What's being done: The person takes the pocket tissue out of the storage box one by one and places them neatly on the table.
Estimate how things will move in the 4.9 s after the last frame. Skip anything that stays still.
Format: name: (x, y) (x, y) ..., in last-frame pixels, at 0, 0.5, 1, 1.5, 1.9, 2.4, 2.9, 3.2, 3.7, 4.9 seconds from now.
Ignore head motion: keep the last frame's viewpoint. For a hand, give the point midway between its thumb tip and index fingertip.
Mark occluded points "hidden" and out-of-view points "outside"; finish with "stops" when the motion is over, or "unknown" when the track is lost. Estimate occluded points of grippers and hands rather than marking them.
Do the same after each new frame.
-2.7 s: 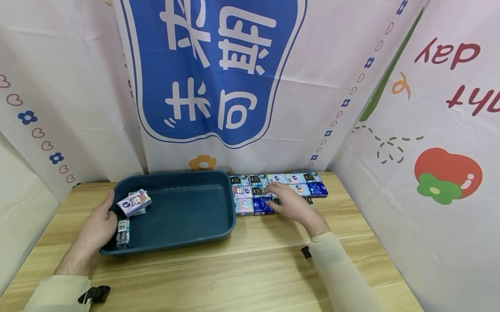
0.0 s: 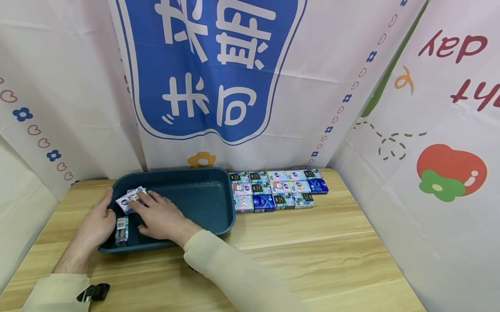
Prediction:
purple and white tissue pack: (132, 199) (132, 200) (137, 207) (142, 209) (152, 211) (165, 207) (188, 196) (209, 188) (243, 184) (294, 185)
right hand: (127, 215) (123, 214) (130, 206) (133, 212) (145, 214) (160, 208) (183, 197) (203, 190) (235, 186) (286, 186)

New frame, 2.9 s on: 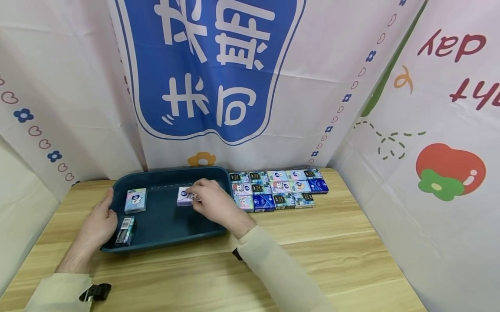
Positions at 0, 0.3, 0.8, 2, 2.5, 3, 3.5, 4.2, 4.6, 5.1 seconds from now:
purple and white tissue pack: (188, 196) (209, 188) (242, 184) (294, 185) (308, 187) (319, 191) (326, 197) (323, 199) stops
right hand: (183, 197) (203, 190) (235, 186) (286, 186) (301, 187) (311, 191) (318, 196) (316, 200) (307, 192) (283, 186)

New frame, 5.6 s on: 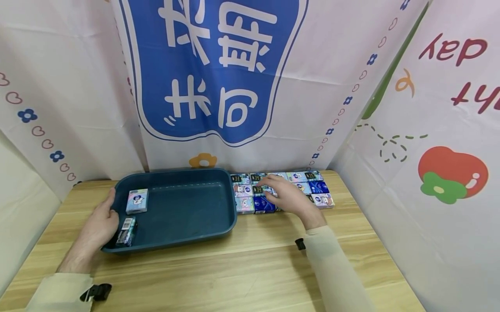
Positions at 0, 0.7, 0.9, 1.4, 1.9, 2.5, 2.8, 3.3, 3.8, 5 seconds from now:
dark floral tissue pack: (126, 232) (126, 232) (126, 232) (126, 232) (126, 232) (126, 232) (126, 233) (132, 234) (153, 228) (218, 200)
right hand: (253, 190) (210, 196) (197, 199) (166, 209) (137, 223) (124, 229) (125, 228) (131, 232) (149, 225) (212, 195)

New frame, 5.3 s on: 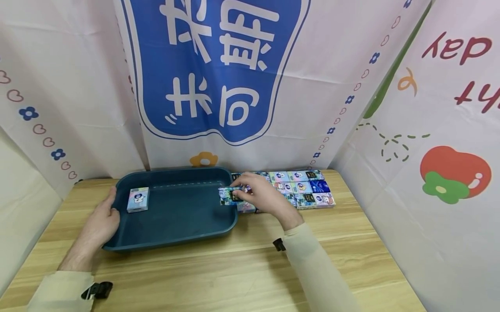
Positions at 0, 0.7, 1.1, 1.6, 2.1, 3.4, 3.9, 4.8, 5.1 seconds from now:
dark floral tissue pack: (231, 196) (252, 204) (248, 218) (246, 220) stops
right hand: (225, 191) (246, 199) (241, 211) (240, 215) (237, 209) (150, 205) (131, 215) (131, 216) (126, 218)

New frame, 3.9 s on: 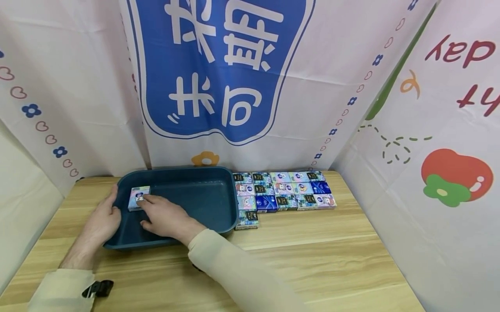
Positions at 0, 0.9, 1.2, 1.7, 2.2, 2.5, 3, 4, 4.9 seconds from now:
light blue tissue pack: (139, 198) (142, 202) (143, 201) (145, 209) (157, 218) (169, 210) (198, 200) (258, 203) (270, 219)
right hand: (132, 213) (132, 215) (128, 217) (138, 218) (150, 221) (162, 215) (190, 204) (245, 210) (263, 227)

